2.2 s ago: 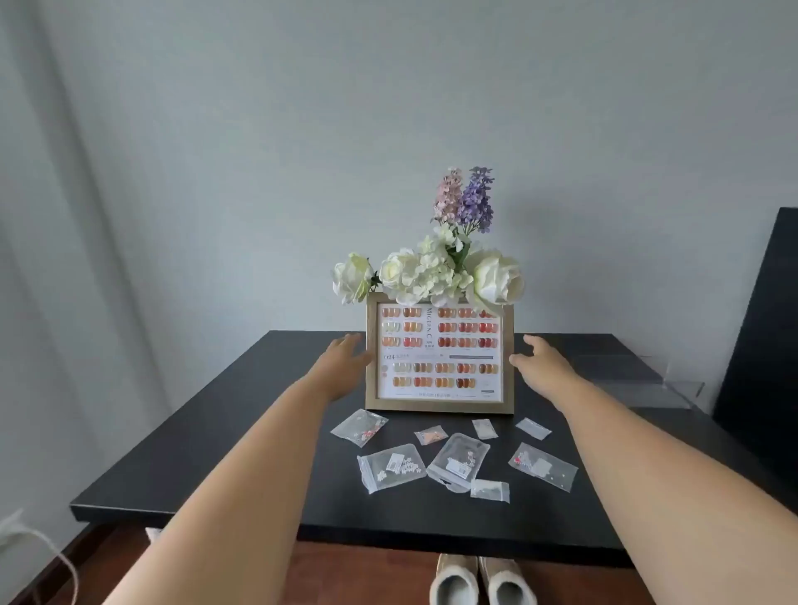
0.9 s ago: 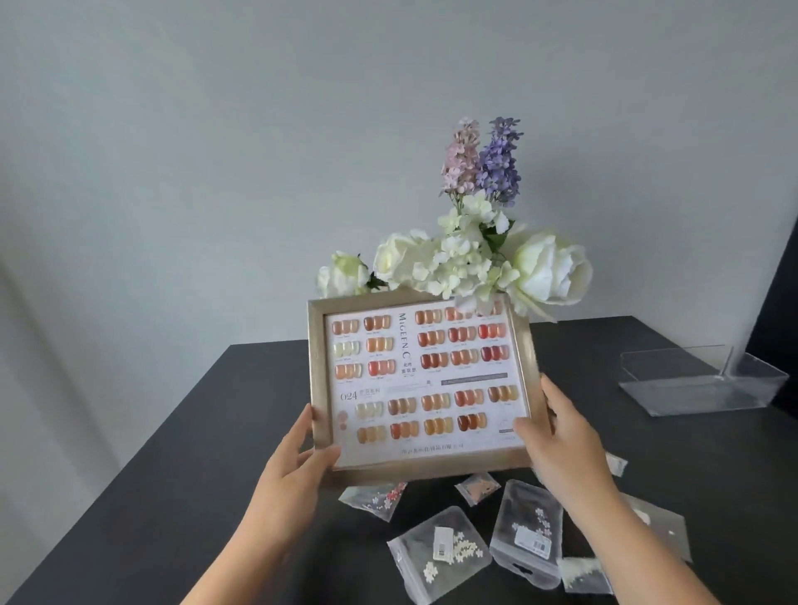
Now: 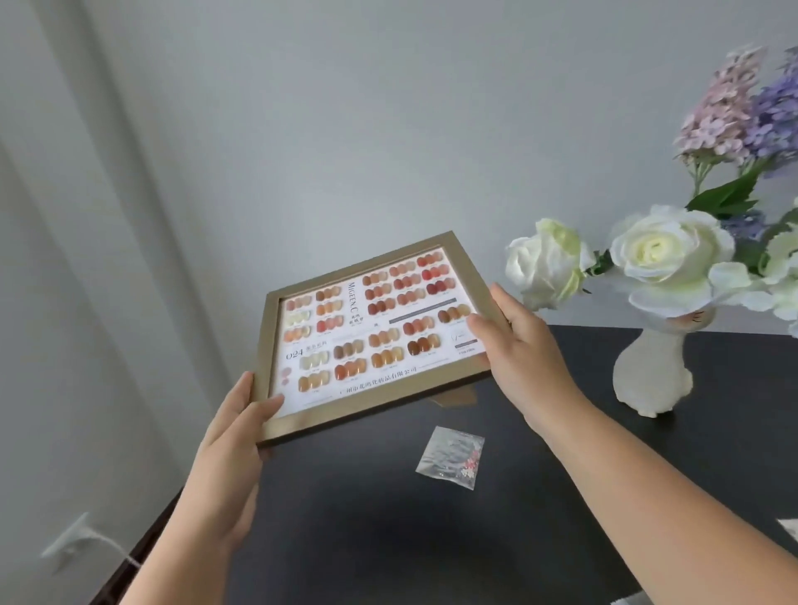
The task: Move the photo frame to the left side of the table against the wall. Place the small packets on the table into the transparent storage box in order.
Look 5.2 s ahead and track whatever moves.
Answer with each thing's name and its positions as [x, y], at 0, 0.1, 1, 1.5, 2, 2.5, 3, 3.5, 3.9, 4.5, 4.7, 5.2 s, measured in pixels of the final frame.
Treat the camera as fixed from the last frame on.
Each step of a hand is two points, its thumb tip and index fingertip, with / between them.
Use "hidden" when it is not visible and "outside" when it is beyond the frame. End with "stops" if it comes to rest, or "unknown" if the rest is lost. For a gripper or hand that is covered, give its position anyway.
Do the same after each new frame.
gold photo frame with nail colour chart: [373, 332] [366, 308] [419, 256] [441, 292] [448, 298] stops
clear packet of red and white flower charms: [451, 457] [451, 457] [451, 457] [451, 457] [451, 457] [451, 457] [451, 453] [502, 480] [558, 507] [703, 483] [749, 485] outside
left hand: [276, 400]/[256, 374] [271, 375]/[270, 351] [367, 275]/[358, 273] [395, 321]/[377, 301] [396, 343]/[376, 309] [381, 353]/[352, 323] [439, 423]/[431, 420] [511, 480]/[487, 446] [564, 521]/[555, 444] [687, 490]/[687, 437] [724, 489]/[730, 443] outside
right hand: [471, 310]/[487, 275] [458, 287]/[478, 255] [480, 270]/[488, 258] [493, 323]/[505, 303] [506, 335]/[521, 316] [512, 336]/[534, 320] [526, 383]/[519, 371] [724, 573]/[651, 486] outside outside/[759, 551] outside/[753, 520] outside

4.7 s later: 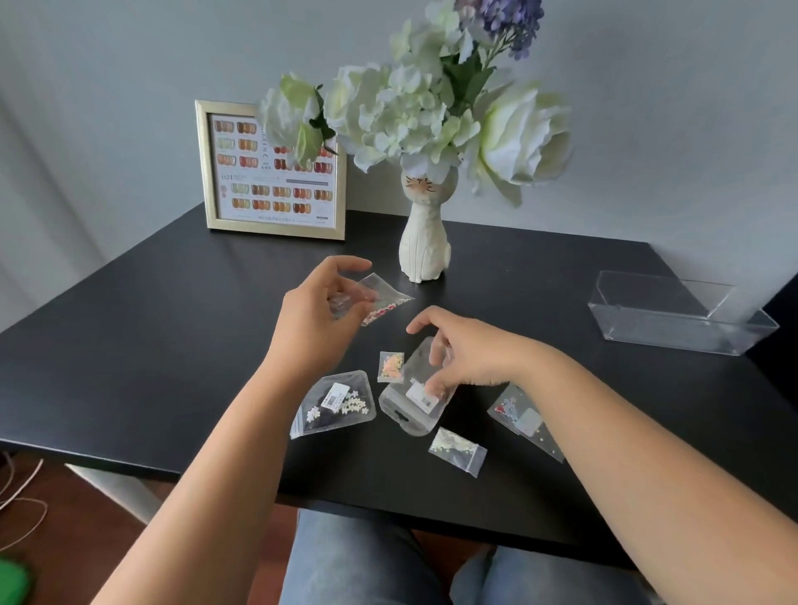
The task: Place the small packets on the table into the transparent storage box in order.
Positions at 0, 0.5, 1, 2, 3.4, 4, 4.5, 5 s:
clear packet of red and white flower charms: [379, 298] [509, 296] [655, 282] [646, 310] [633, 325] stops
large zip pouch of white flower charms: [333, 403] [333, 403] [333, 403] [333, 403] [334, 402] [381, 386] [561, 331] [648, 330]
large frosted pouch with label and lilac charms: [421, 387] [636, 272] [726, 281] [702, 321] [693, 332] [693, 332] hidden hidden
labelled clear packet of red and blue gems: [529, 422] [529, 422] [529, 422] [529, 422] [530, 423] [538, 402] [682, 319] [694, 324]
left hand: [367, 303]/[368, 266] [480, 292]/[506, 287] [635, 264]/[653, 267] [656, 281]/[665, 279] [352, 389]/[315, 361] [381, 379]/[370, 358] [543, 325]/[562, 323] [626, 313]/[645, 312]
right hand: [424, 393]/[407, 335] [675, 270]/[665, 254] [762, 280]/[762, 256] [750, 300]/[716, 300] [542, 432]/[550, 408] [558, 416]/[566, 410] [698, 334]/[716, 319] [726, 302]/[713, 307]

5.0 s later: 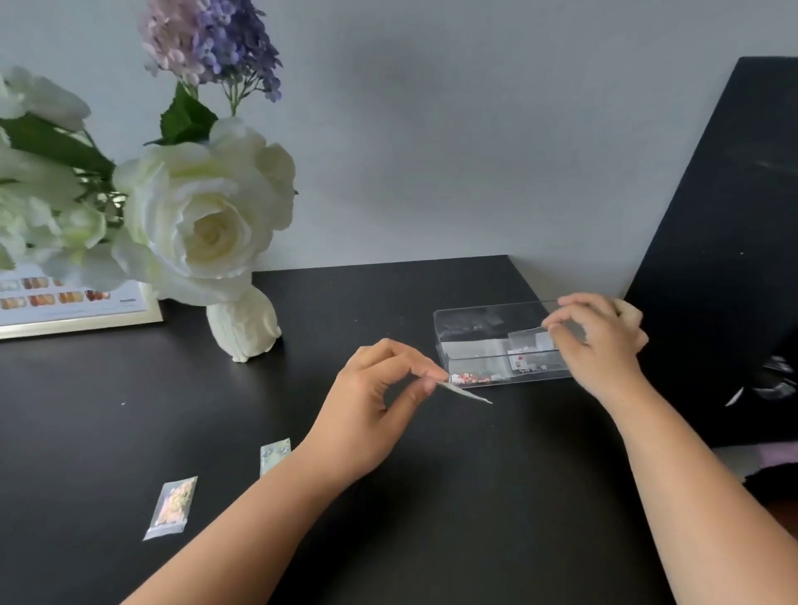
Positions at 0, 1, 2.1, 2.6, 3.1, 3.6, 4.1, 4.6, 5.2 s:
large zip pouch of white flower charms: [459, 390] [492, 357] hidden hidden hidden hidden hidden hidden hidden
small packet of pale green sequins: [276, 457] hidden [280, 459] [295, 454] [411, 395] [471, 324] [488, 336] hidden hidden
small packet of pale blue sequins: hidden hidden [355, 445] [373, 425] [518, 321] [537, 338] hidden hidden hidden
left hand: [429, 379]/[444, 376] [481, 320]/[486, 310] [287, 475]/[295, 431] [308, 451]/[300, 441] [410, 391]/[410, 374] [470, 318]/[484, 318] [488, 332]/[504, 330] [424, 341]/[438, 340] [172, 499]/[155, 477]
right hand: [554, 324]/[543, 332] [562, 327]/[548, 308] [349, 453]/[359, 432] [376, 426]/[368, 424] [526, 323]/[520, 319] [553, 326]/[535, 320] [556, 327]/[549, 362] [540, 309]/[519, 328] [233, 600]/[256, 535]

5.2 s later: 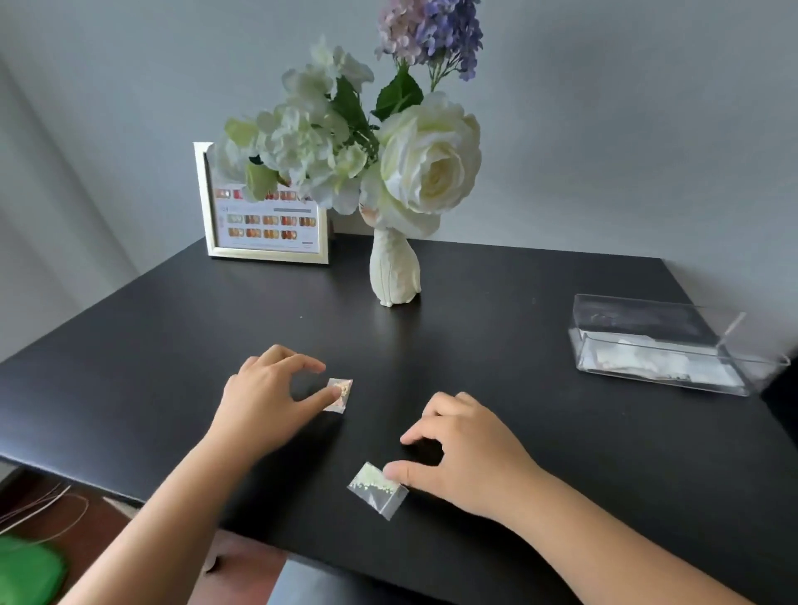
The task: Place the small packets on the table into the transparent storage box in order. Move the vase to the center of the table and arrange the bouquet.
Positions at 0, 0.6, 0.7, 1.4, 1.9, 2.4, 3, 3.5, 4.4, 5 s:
small packet of orange sequins: [337, 395] [367, 406] [368, 403] [398, 389] [545, 394] [624, 322] [608, 336] stops
small zip packet of yellowish white glitter: [378, 490] [398, 478] [404, 475] [518, 344] [696, 313] [707, 335] [703, 348] [703, 348] hidden hidden
bouquet of white, pink and purple flowers: [355, 137] [355, 137] [355, 137] [355, 137] [355, 137] [355, 137] [355, 137] [355, 137] [386, 153] [395, 148]
left hand: [339, 387]/[326, 370] [345, 406]/[355, 379] [349, 400]/[366, 368] [413, 399]/[418, 385] [561, 393]/[581, 371] [646, 314]/[661, 322] [607, 286]/[624, 275] [398, 351]/[411, 342] [379, 278]/[375, 255] [376, 282]/[374, 254]
right hand: [384, 466]/[395, 433] [393, 488]/[379, 459] [401, 484]/[380, 454] [525, 354]/[525, 357] [707, 317]/[700, 321] [735, 327]/[701, 319] [755, 320]/[724, 299] [511, 362]/[488, 364] [389, 289]/[415, 259] [390, 294]/[415, 258]

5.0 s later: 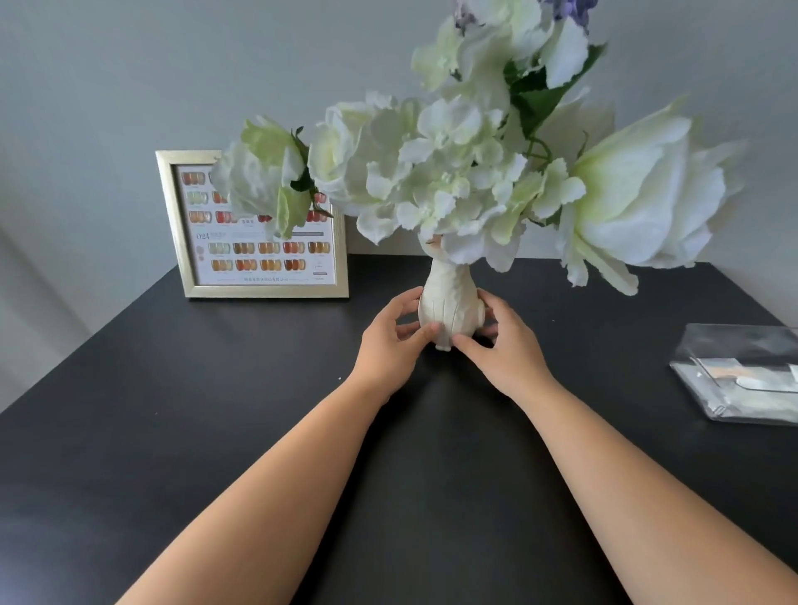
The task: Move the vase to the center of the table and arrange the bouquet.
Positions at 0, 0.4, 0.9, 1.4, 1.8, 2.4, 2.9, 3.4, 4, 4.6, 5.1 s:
white cat-shaped vase: [449, 299] [451, 283] [450, 258] [463, 257] [465, 258] [465, 243] stops
bouquet of white, pink and purple flowers: [474, 156] [486, 146] [481, 126] [498, 132] [498, 135] [490, 104] [499, 79] [488, 80] [489, 96] [488, 95] [483, 98]
left hand: [436, 325]/[428, 289] [438, 305]/[434, 268] [438, 279]/[430, 248] [441, 290]/[439, 252] [439, 288]/[435, 254] [356, 144]/[355, 133] [421, 49]/outside [448, 59]/[418, 48] [457, 65]/[451, 35] [464, 72]/[478, 54] [408, 100]/[451, 103]
right hand: [453, 337]/[474, 289] [455, 316]/[474, 272] [451, 288]/[470, 251] [467, 290]/[492, 251] [470, 287]/[504, 246] [602, 130]/[716, 79] [570, 72]/outside [489, 27]/outside [489, 119]/[483, 79] [495, 124]/[500, 75] [492, 97]/[499, 83]

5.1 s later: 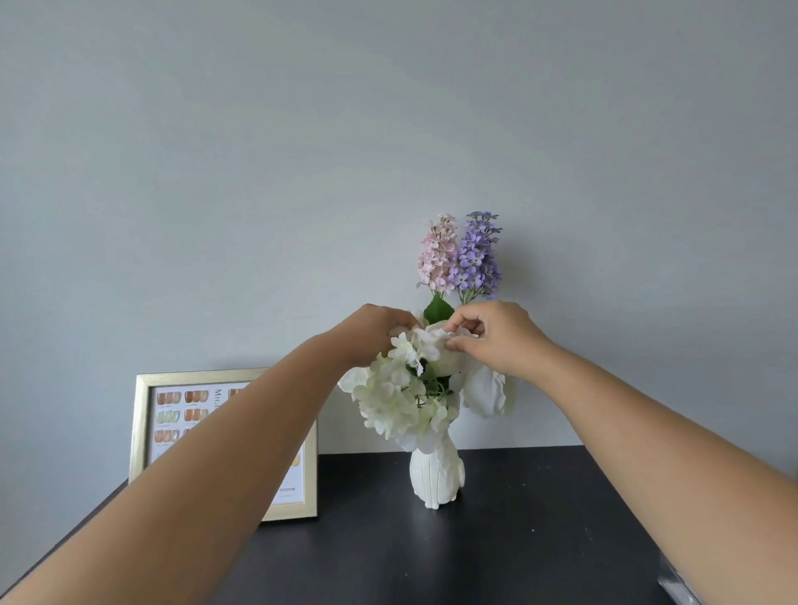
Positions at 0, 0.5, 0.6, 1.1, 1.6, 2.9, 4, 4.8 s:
bouquet of white, pink and purple flowers: [434, 342] [435, 341] [432, 341] [434, 342] [435, 338] [427, 323] [431, 344] [431, 344]
left hand: [374, 339]/[408, 338] [380, 341]/[418, 321] [397, 323]/[408, 295] [372, 388]/[366, 355] [385, 361]/[371, 363] [376, 362]/[370, 345] [408, 386]/[387, 341] [345, 325]/[333, 309]
right hand: [441, 345]/[445, 338] [433, 342]/[437, 329] [444, 347]/[448, 304] [469, 374]/[492, 347] [469, 331]/[491, 321] [446, 346]/[449, 341] [495, 356]/[503, 329] [462, 331]/[465, 290]

